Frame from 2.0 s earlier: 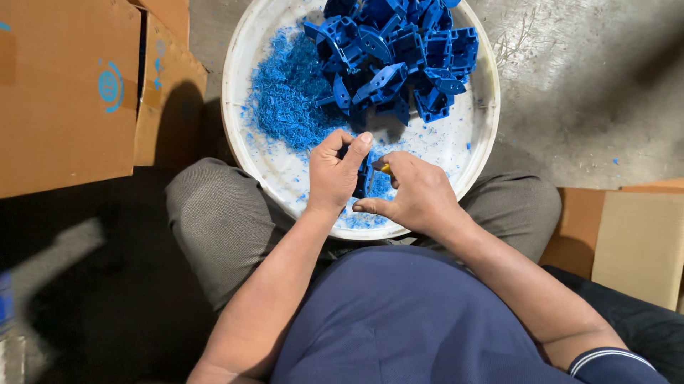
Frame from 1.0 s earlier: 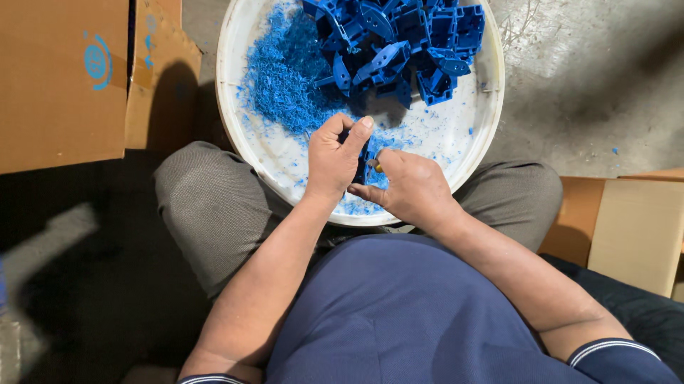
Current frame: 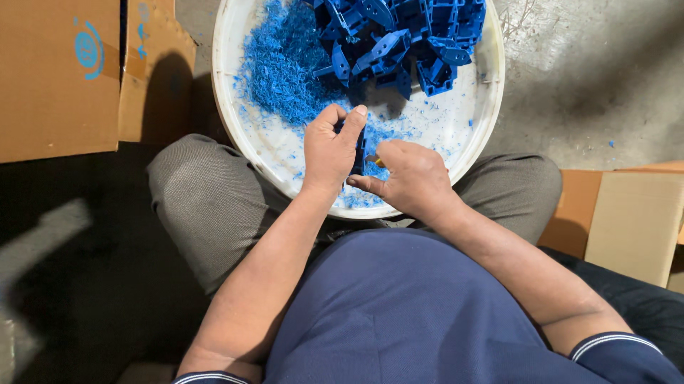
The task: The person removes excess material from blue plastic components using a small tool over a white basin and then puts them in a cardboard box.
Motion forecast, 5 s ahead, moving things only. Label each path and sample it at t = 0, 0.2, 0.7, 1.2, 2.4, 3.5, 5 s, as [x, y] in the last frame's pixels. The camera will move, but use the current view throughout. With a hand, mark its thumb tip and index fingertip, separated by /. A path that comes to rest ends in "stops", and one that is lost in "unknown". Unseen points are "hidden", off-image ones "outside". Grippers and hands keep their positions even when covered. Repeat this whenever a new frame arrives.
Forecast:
yellow utility knife: [381, 162] [380, 162] [380, 162] [380, 168] [386, 148] [373, 164] [385, 188]
left hand: [363, 110]/[352, 135] [362, 111]/[352, 135] [358, 110]/[352, 134] [353, 109]/[347, 136] [346, 113]/[345, 134] [358, 113]/[348, 127] [346, 109]/[345, 124]
right hand: [353, 184]/[383, 165] [352, 184]/[382, 165] [354, 183]/[381, 163] [353, 183]/[385, 172] [388, 149]/[387, 152] [372, 165]/[379, 173] [366, 197]/[363, 161]

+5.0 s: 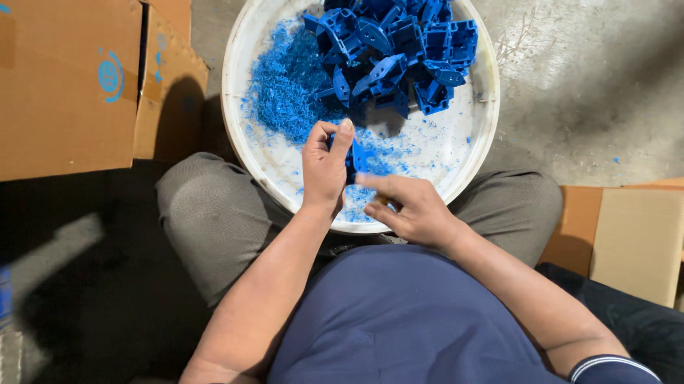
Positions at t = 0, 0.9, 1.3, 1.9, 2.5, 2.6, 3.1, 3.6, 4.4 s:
blue plastic component: [351, 159] [359, 157] [359, 159] [357, 158] [361, 160] [361, 160] [363, 162] [344, 163] [365, 168]
yellow utility knife: [385, 199] [383, 163] [384, 163] [384, 182] [384, 171] [383, 174] [381, 185] [392, 177] [407, 165]
left hand: [348, 124]/[346, 138] [358, 125]/[347, 139] [359, 125]/[349, 141] [367, 129]/[351, 140] [344, 125]/[348, 150] [345, 125]/[350, 150] [346, 125]/[350, 148] [323, 135]/[319, 127] [359, 141]/[354, 151]
right hand: [367, 208]/[363, 173] [358, 183]/[381, 165] [358, 184]/[382, 164] [358, 191]/[385, 191] [358, 192]/[381, 173] [357, 190]/[379, 173] [359, 191]/[386, 190] [373, 188]/[383, 171] [387, 175]/[383, 159]

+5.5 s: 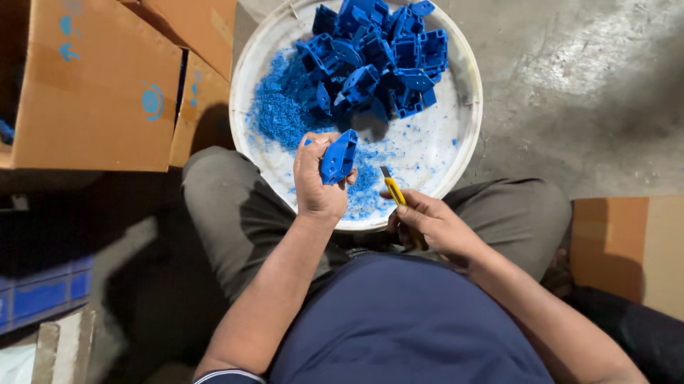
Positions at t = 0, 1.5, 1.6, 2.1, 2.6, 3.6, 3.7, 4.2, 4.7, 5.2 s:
blue plastic component: [338, 158] [350, 176] [348, 178] [354, 177] [355, 172] [352, 179] stops
yellow utility knife: [400, 199] [374, 205] [377, 203] [382, 200] [385, 181] [382, 194] [383, 196] [381, 193] stops
left hand: [319, 141]/[327, 145] [343, 161]/[336, 162] [342, 161]/[335, 163] [346, 161]/[347, 159] [343, 155]/[348, 148] [345, 162]/[342, 168] stops
right hand: [398, 210]/[381, 195] [381, 216]/[376, 208] [384, 215]/[378, 205] [388, 216]/[386, 206] [391, 196]/[384, 181] [386, 208]/[380, 196] [388, 209]/[382, 195] [387, 205]/[381, 189] [387, 205]/[387, 195] [388, 203]/[391, 201]

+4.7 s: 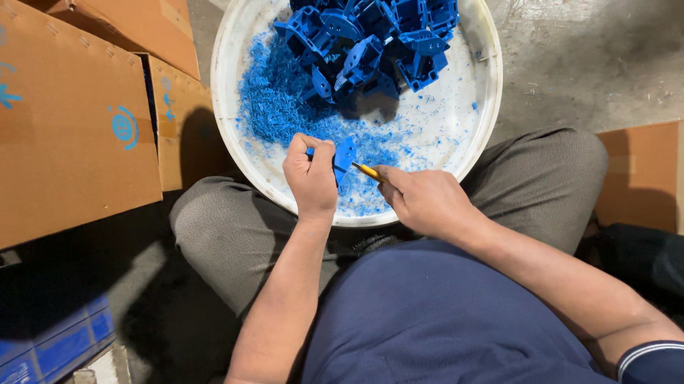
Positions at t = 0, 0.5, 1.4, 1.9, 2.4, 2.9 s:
yellow utility knife: [372, 173] [371, 168] [390, 142] [381, 159] [378, 170] [377, 173]
left hand: [326, 140]/[323, 153] [328, 136]/[324, 148] [373, 175]/[350, 147] [357, 171]/[337, 145] [360, 180]/[345, 150] [365, 182]/[351, 151]
right hand: [380, 186]/[379, 173] [381, 182]/[384, 178] [380, 158]/[377, 159] [387, 169]/[376, 157] [384, 178]/[374, 168] [384, 179]/[374, 171]

